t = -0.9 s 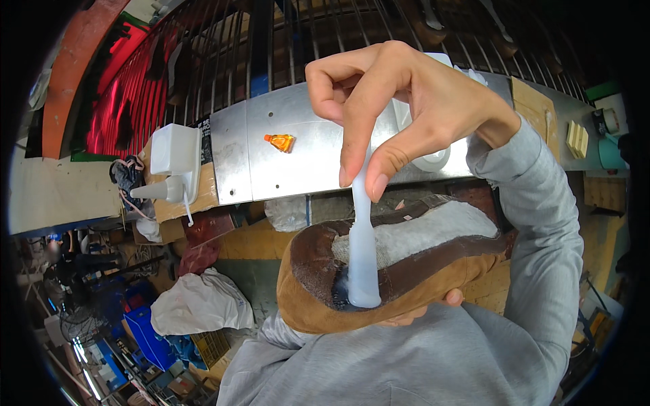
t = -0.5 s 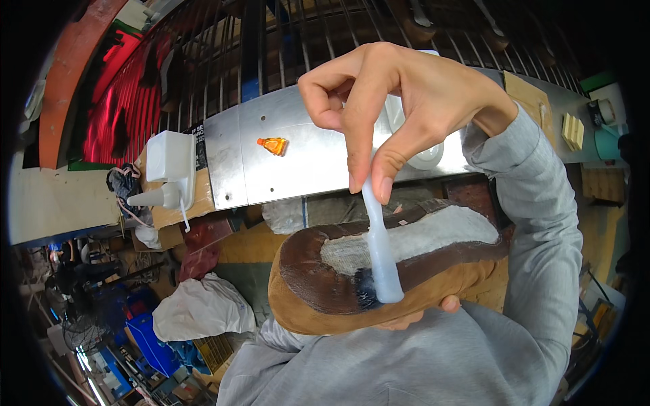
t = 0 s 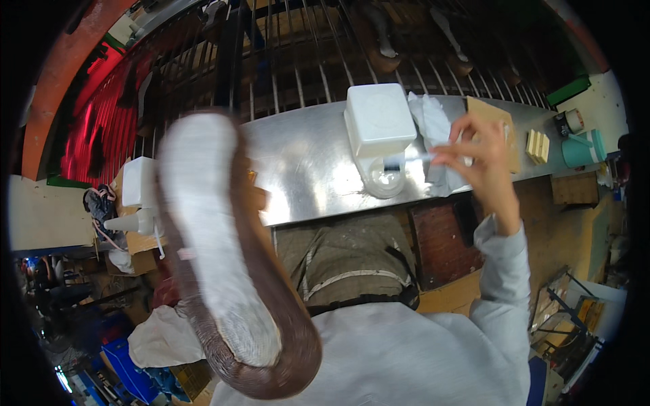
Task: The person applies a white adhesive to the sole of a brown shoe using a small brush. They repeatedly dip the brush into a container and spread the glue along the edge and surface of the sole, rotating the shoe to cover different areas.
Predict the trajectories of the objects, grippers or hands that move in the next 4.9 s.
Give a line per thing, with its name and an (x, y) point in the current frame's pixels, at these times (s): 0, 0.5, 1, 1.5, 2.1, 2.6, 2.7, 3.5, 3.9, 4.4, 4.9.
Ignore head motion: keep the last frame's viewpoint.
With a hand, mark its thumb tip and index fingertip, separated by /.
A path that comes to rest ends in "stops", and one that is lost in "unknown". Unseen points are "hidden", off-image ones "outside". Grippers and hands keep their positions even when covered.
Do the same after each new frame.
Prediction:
brown suede shoe on a teal last: (229, 259) (101, 197) (219, 160) (269, 152) (319, 150) (288, 148) (277, 142) (217, 177) (237, 172) (245, 171) (251, 183)
small white brush with black bristles: (418, 158) (410, 178) (411, 194) (387, 90) (454, 141) (441, 208) (438, 217) (418, 238) (404, 161) (433, 233) (429, 237)
left hand: (156, 323)/(132, 216) (120, 296)/(85, 166) (251, 200)/(211, 212) (339, 222)/(309, 283) (349, 234)/(337, 257) (338, 227)/(302, 232) (334, 222)/(291, 225) (251, 181)/(177, 195) (287, 181)/(219, 188) (286, 166)/(220, 171) (268, 149)/(203, 158)
right hand: (436, 163)/(437, 148) (422, 185)/(429, 176) (413, 202)/(430, 159) (394, 121)/(440, 42) (457, 134)/(485, 59) (443, 214)/(456, 134) (440, 224)/(453, 143) (409, 234)/(426, 176) (419, 178)/(442, 113) (419, 237)/(436, 176) (422, 240)/(441, 175)

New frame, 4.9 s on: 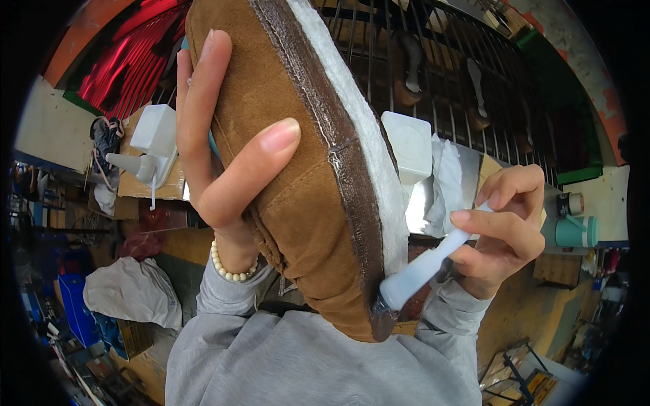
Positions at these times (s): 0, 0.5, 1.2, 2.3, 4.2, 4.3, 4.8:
brown suede shoe on a teal last: (310, 162) (313, 173) (296, 187) (285, 173) (329, 273) (325, 265) (326, 258)
small white brush with black bristles: (432, 261) (432, 253) (431, 254) (393, 241) (381, 263) (382, 257) (385, 258)
left hand: (329, 140)/(283, 123) (332, 138)/(292, 125) (290, 143)/(237, 108) (290, 141)/(237, 102) (330, 301)/(364, 227) (328, 292)/(368, 221) (292, 285)/(356, 221)
right hand: (423, 263)/(458, 211) (417, 253)/(450, 203) (424, 248)/(444, 212) (391, 251)/(419, 202) (379, 260)/(378, 210) (379, 253)/(377, 203) (388, 250)/(388, 205)

